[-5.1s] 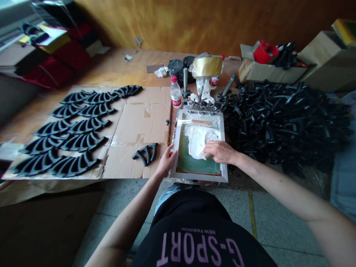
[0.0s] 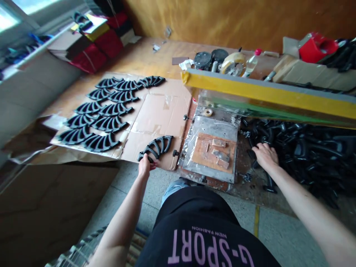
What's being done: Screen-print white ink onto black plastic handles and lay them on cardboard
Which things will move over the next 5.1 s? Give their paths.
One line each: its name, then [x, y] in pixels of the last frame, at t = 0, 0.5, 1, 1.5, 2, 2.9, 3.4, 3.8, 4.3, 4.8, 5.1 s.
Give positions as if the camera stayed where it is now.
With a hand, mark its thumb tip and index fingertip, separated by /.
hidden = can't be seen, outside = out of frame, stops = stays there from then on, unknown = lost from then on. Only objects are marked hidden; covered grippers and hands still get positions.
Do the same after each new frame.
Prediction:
screen-printing frame with yellow edge: [250, 100] [250, 100] [218, 147] [213, 146] [214, 148] [238, 104] stops
small ink-covered squeegee: [225, 118] [225, 118] [225, 118] [221, 159] [221, 133] hidden hidden hidden hidden hidden hidden
black plastic handle: [168, 143] [168, 143] [168, 143] [168, 143] [168, 143] [168, 143] [165, 138] stops
black plastic handle: [162, 144] [162, 144] [162, 144] [162, 144] [162, 144] [162, 144] [162, 144] [162, 144] [163, 136] [164, 137] [165, 125]
black plastic handle: [156, 146] [156, 146] [156, 146] [156, 146] [156, 146] [156, 146] [156, 146] [156, 146] [154, 134] [157, 135] [159, 122]
black plastic handle: [151, 151] [151, 151] [151, 151] [151, 151] [151, 151] [151, 151] [151, 151] [151, 151] [149, 134] [151, 134] [154, 121]
black plastic handle: [145, 156] [146, 155] [147, 153] [147, 153] [147, 153] [147, 153] [147, 153] [147, 153] [144, 135] [145, 135] [148, 120]
black plastic handle: hidden [213, 148] hidden hidden hidden [194, 152] [142, 162] [136, 139] [134, 137] [136, 137] [139, 121]
left hand: [147, 154]/[154, 157] [168, 119]/[172, 124] [189, 142]/[190, 138] [190, 148]/[188, 142] [191, 148]/[188, 139] [195, 157]/[201, 159] [146, 158]/[151, 165] [142, 139]/[143, 147] [157, 145]/[154, 138] [158, 143]/[155, 138] [158, 133]/[157, 125]
right hand: [258, 150]/[253, 150] [217, 150]/[211, 147] [252, 128]/[252, 119] [225, 157]/[219, 159] [219, 138]/[215, 128] [200, 154]/[203, 155] [161, 151]/[163, 147] [157, 148]/[159, 141] [166, 148]/[165, 146] [166, 149]/[166, 149] [166, 149]/[164, 149]

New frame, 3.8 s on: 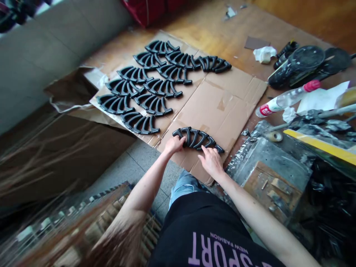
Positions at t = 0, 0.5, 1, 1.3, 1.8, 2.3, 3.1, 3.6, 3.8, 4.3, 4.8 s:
screen-printing frame with yellow edge: [325, 150] [325, 150] [325, 150] [325, 150] [325, 150] [325, 150] [325, 150] [322, 177] [278, 185] [266, 183] [284, 196]
small ink-covered squeegee: hidden hidden hidden hidden hidden outside outside outside outside [314, 234] [330, 218]
black plastic handle: [219, 150] [218, 149] [218, 149] [218, 149] [218, 149] [223, 149] [236, 170] stops
black plastic handle: [210, 142] [209, 143] [209, 144] [215, 131] [218, 84] [221, 84] stops
black plastic handle: [202, 139] [202, 138] [203, 138] [210, 125] [213, 80] stops
black plastic handle: [195, 137] [196, 136] [196, 136] [204, 121] [208, 78] stops
black plastic handle: [188, 135] [189, 133] [189, 132] [197, 116] [203, 75] [205, 78] stops
black plastic handle: [179, 134] [180, 134] [179, 133] [188, 114] [196, 75] [199, 77] stops
black plastic handle: hidden hidden hidden hidden hidden hidden [342, 233] [290, 204] hidden hidden hidden
left hand: [185, 137]/[182, 145] [202, 153]/[200, 142] [202, 149]/[199, 140] [205, 137]/[205, 126] [213, 88]/[209, 83] [208, 107]/[204, 95] [230, 157]/[223, 147] outside [292, 198]/[275, 184] [251, 182]/[244, 166] [260, 189]/[250, 168]
right hand: [200, 156]/[203, 146] [210, 160]/[208, 155] [209, 161]/[206, 157] [210, 161]/[205, 157] [210, 161]/[205, 157] [210, 161]/[209, 158] [328, 229]/[329, 217] [290, 204]/[283, 195] [355, 218]/[349, 203] [298, 216]/[288, 212] [301, 204]/[300, 194]

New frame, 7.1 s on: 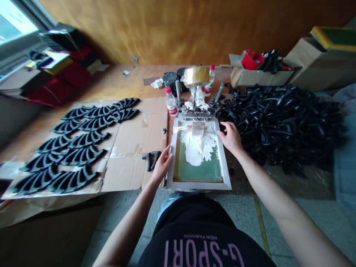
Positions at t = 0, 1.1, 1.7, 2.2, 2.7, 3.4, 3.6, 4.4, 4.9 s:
screen-printing frame with yellow edge: [197, 152] [200, 150] [211, 112] [211, 112] [211, 112] [205, 142] [198, 152] [198, 153] [215, 122]
small ink-covered squeegee: [198, 130] [198, 130] [198, 130] [198, 130] [198, 130] [198, 130] [198, 130] [199, 160] [200, 100]
black plastic handle: hidden hidden [185, 159] [143, 162] stops
black plastic handle: hidden hidden hidden hidden [232, 141] hidden hidden hidden [197, 153]
left hand: [173, 154]/[171, 147] [163, 143]/[170, 141] [189, 157]/[194, 162] [151, 162]/[150, 168] unknown
right hand: [217, 132]/[218, 125] [213, 118]/[213, 108] [194, 158]/[195, 160] [240, 142]/[237, 139] [230, 144]/[229, 140] [194, 153]/[195, 147] [195, 146]/[195, 138] [199, 159]/[196, 158] [222, 125]/[223, 128]

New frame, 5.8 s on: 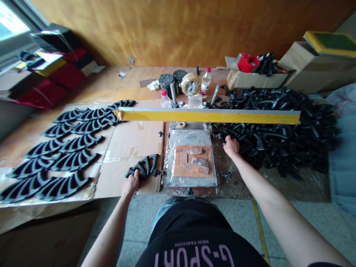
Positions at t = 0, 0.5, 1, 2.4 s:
screen-printing frame with yellow edge: [204, 117] [208, 115] [194, 155] [208, 119]
left hand: [138, 171]/[139, 181] [144, 117]/[155, 125] [169, 161]/[166, 153] [147, 120]/[161, 119]
right hand: [226, 143]/[226, 140] [198, 161]/[189, 156] [202, 136]/[203, 126] [204, 150]/[208, 150]

